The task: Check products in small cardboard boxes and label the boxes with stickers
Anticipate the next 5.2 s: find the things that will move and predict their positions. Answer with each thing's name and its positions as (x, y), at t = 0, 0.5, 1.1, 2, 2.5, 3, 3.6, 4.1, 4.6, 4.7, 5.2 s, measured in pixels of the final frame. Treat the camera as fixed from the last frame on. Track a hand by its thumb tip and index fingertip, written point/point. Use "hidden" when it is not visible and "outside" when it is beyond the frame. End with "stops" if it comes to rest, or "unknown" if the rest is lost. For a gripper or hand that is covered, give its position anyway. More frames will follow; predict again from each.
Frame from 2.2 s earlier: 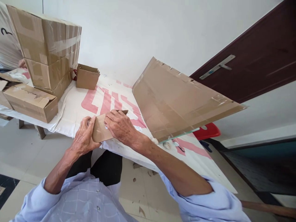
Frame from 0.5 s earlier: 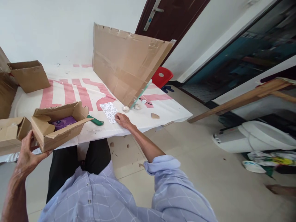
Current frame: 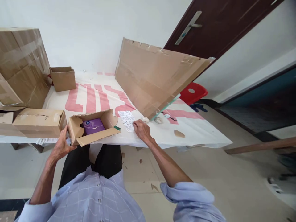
purple tissue pack: (93, 126) (93, 126) (93, 126) (93, 126) (94, 126) (99, 106) (73, 91) (72, 89) (73, 94) (73, 97) (61, 82)
left hand: (77, 145)/(68, 123) (79, 143)/(74, 126) stops
right hand: (134, 124)/(131, 125) (136, 112)/(135, 113) (135, 118)/(134, 118) (98, 127)/(98, 125) (97, 119)/(99, 123) (107, 96)/(105, 99) (97, 79)/(86, 91) (82, 84)/(79, 92) (80, 90)/(81, 98) (79, 89)/(80, 96) (75, 82)/(74, 81)

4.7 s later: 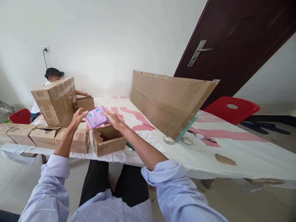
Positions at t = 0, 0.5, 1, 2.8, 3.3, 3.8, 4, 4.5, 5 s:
small cardboard box with notched flaps: (109, 141) (109, 141) (109, 141) (98, 114) (92, 109) (88, 106) (88, 103) stops
purple tissue pack: (97, 117) (90, 107) (94, 114) (89, 106) hidden hidden hidden hidden hidden
left hand: (89, 112)/(87, 109) (86, 108)/(82, 106) (92, 120)/(90, 119) (99, 122)/(98, 122) unknown
right hand: (102, 112)/(102, 116) (100, 107)/(98, 106) (98, 108)/(99, 111) (106, 113)/(106, 112) (123, 132)/(122, 130) (129, 144)/(127, 139) stops

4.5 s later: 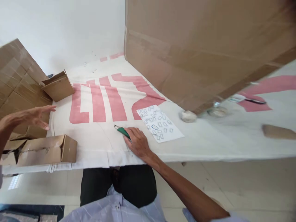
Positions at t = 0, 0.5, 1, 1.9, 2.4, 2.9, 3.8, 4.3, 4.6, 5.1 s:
small taped cardboard box: (47, 150) (52, 151) (82, 153) (84, 156) (84, 155) (84, 154) (80, 149) (80, 149) (78, 149) (77, 146)
green utility knife: (123, 131) (124, 131) (125, 131) (77, 147) (68, 149) (107, 125) (118, 130) stops
left hand: (50, 128)/(58, 109) (41, 164)/(49, 138) (67, 172)/(58, 144) (67, 173)/(63, 153) (66, 172)/(62, 151) (66, 169)/(63, 151) (66, 167)/(62, 147) (66, 167)/(62, 147) (66, 167)/(61, 146) (67, 165)/(61, 144)
right hand: (127, 136)/(123, 130) (127, 136)/(124, 132) (127, 138)/(125, 133) (70, 158)/(73, 156) (65, 153)/(73, 155) (103, 121)/(111, 121) (134, 142)/(134, 144) (133, 141)/(131, 143) (138, 139)/(137, 139) (163, 118)/(161, 119)

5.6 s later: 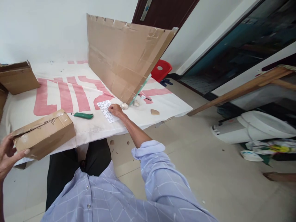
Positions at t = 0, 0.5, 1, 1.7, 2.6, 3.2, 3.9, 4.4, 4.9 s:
small taped cardboard box: (44, 134) (45, 134) (39, 141) (38, 146) (41, 141) (38, 146) (45, 144) (26, 153) (34, 148)
left hand: (33, 147)/(25, 133) (32, 147)/(24, 133) (31, 148)/(25, 134) (31, 156)/(27, 139) (36, 155)/(25, 131) (38, 158)/(26, 133) (35, 166)/(23, 135) (34, 159)/(14, 135) (29, 163)/(10, 137)
right hand: (110, 110)/(108, 111) (110, 110)/(108, 111) (111, 105)/(109, 107) (65, 127)/(60, 123) (67, 132)/(68, 122) (62, 141)/(61, 143) (64, 133)/(66, 131) (23, 155)/(16, 161) (69, 135)/(64, 134)

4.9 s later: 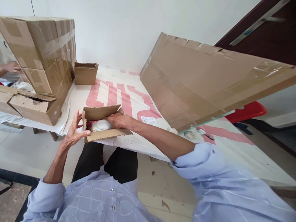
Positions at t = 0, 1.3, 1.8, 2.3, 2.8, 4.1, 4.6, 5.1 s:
small taped cardboard box: (105, 123) (107, 121) (107, 121) (107, 121) (107, 121) (110, 117) (110, 103) (93, 88)
white and teal wet wipes pack: (100, 125) (107, 88) (103, 82) (99, 87) (98, 86) (86, 87) (87, 83) (89, 78)
right hand: (113, 127)/(108, 124) (125, 90)/(116, 81) (119, 72)/(109, 82) (115, 76)/(106, 85) (114, 74)/(105, 84) (115, 107)/(115, 104) (117, 103)/(117, 105) (99, 84)/(100, 86)

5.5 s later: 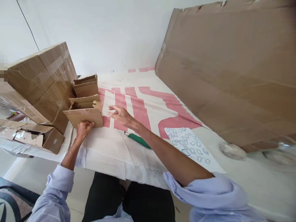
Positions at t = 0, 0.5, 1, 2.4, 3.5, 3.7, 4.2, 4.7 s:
small taped cardboard box: (85, 112) (84, 102) hidden (70, 108) stops
small cardboard box with torn top: (39, 137) (39, 137) (39, 137) (56, 141) (101, 152) (103, 152) stops
left hand: (94, 123)/(92, 127) (90, 112)/(88, 117) unknown
right hand: (106, 114)/(106, 109) (137, 143)/(136, 136) (139, 144)/(139, 137) (140, 146)/(138, 141) (129, 139)/(127, 130) (116, 144)/(111, 135) (115, 138)/(117, 142) (114, 132)/(121, 137)

